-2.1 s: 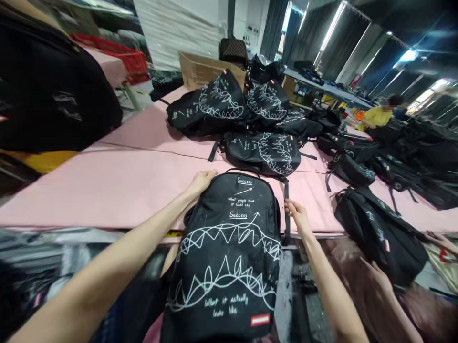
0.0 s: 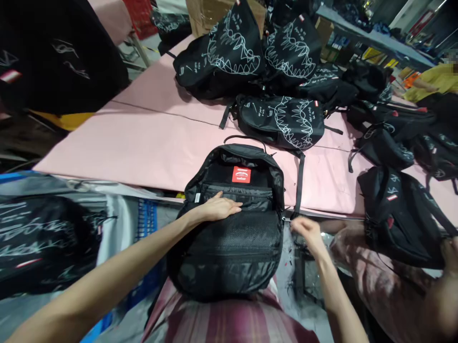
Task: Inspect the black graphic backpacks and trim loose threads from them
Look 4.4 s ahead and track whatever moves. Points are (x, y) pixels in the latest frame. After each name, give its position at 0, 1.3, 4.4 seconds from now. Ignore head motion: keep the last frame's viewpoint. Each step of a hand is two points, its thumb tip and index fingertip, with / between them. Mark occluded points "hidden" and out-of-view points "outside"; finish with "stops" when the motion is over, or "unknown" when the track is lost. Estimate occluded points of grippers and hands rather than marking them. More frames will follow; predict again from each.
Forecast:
black backpack with white scribble graphic: (230, 224) (243, 223) (231, 229)
small metal thread snips: (288, 220) (308, 226) (223, 276)
left hand: (241, 209)/(243, 205) (214, 134)/(219, 152) unknown
right hand: (290, 223)/(288, 226) (311, 222)/(305, 222) (211, 275)/(202, 271)

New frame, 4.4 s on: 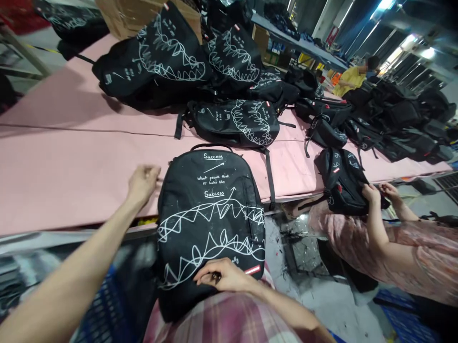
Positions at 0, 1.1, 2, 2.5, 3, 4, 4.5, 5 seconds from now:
black backpack with white scribble graphic: (212, 229) (216, 245) (207, 250) (213, 242) (216, 232) (202, 236) (167, 235) (208, 242)
small metal thread snips: (215, 276) (258, 232) (249, 280) (235, 318) hidden hidden hidden (248, 249)
right hand: (202, 281)/(191, 281) (248, 225)/(235, 220) (231, 278)/(234, 280) (228, 292)/(231, 289) (232, 288)/(224, 286) (235, 272)/(221, 277) unknown

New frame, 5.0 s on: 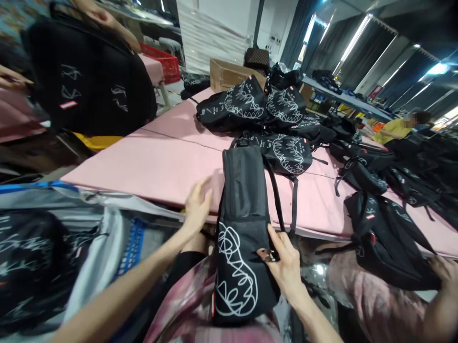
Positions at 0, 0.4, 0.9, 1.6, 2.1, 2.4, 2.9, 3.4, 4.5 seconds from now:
black backpack with white scribble graphic: (243, 233) (234, 237) (237, 237) (242, 230) (247, 224) (235, 226) (224, 223) (221, 226) (219, 226)
small metal thread snips: (269, 255) (238, 262) (253, 252) (252, 310) (256, 320) (278, 269) (252, 237) (236, 236) (231, 233)
right hand: (264, 249)/(267, 225) (248, 245)/(239, 230) (251, 254)/(242, 256) (248, 287)/(241, 281) (256, 290)/(247, 284) (262, 261)/(254, 262) (241, 240)/(243, 225) (240, 236)/(237, 233) (236, 236)/(233, 233)

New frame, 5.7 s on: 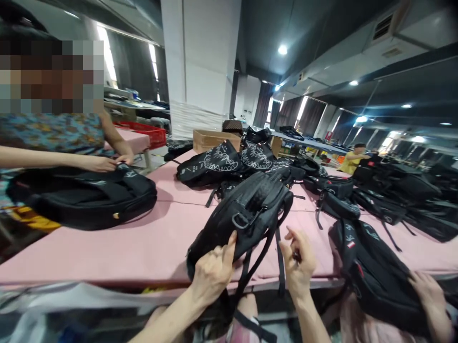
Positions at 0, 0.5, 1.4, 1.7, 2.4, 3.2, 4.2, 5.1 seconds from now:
black backpack with white scribble graphic: (240, 227) (241, 231) (211, 216) (212, 224) (203, 226) (203, 228) (199, 227) (212, 221)
small metal thread snips: (297, 253) (282, 243) (259, 211) (254, 213) (251, 214) (271, 212) (213, 172) (253, 178)
left hand: (235, 254)/(235, 236) (237, 256)/(243, 238) (212, 226)/(224, 207) (235, 234)/(236, 220) (196, 238)/(197, 221) (191, 242)/(198, 214) (226, 233)/(211, 228) (244, 214)/(233, 217)
right hand: (280, 243)/(284, 230) (277, 230)/(280, 221) (262, 212)/(256, 214) (265, 209)/(259, 211) (255, 214)/(254, 212) (259, 206)/(257, 206) (206, 173)/(212, 181) (247, 184)/(245, 183)

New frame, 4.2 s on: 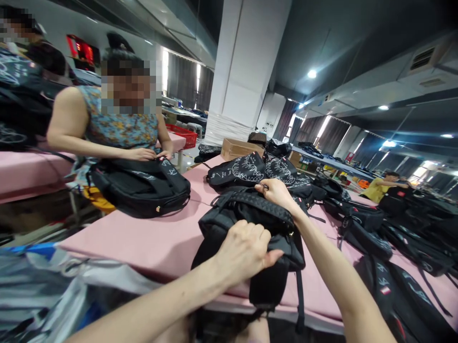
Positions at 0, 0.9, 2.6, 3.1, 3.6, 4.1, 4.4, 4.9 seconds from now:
black backpack with white scribble graphic: (250, 240) (261, 236) (268, 228) (282, 237) (284, 248) (273, 297) (238, 314) (238, 309)
small metal thread snips: (262, 188) (300, 200) (309, 192) (352, 275) (344, 254) (355, 240) (278, 293) (281, 293)
left hand: (280, 253)/(263, 244) (296, 237)/(278, 236) (253, 202)/(242, 221) (290, 232)/(281, 243) (278, 259)/(279, 252) unknown
right hand: (257, 187)/(260, 195) (295, 205)/(290, 203) (300, 190)/(298, 192) (338, 260)/(342, 279) (330, 258)/(323, 258) (336, 238)/(327, 234) (270, 285)/(267, 287) (271, 290)/(266, 299)

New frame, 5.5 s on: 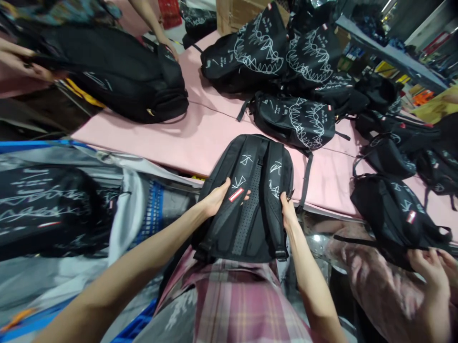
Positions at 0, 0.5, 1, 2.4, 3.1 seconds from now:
black backpack with white scribble graphic: (245, 200) (247, 199) (250, 192) (255, 183) (256, 183)
small metal thread snips: (289, 195) (290, 202) (306, 163) (299, 154) (304, 152)
left hand: (231, 179)/(247, 191) (232, 182)/(243, 191) (265, 121)/(264, 119) (296, 149)/(287, 148) (295, 148)/(288, 149)
right hand: (281, 191)/(275, 195) (282, 202)/(275, 206) (297, 157)/(294, 164) (301, 155)/(301, 155) (297, 154)/(298, 153)

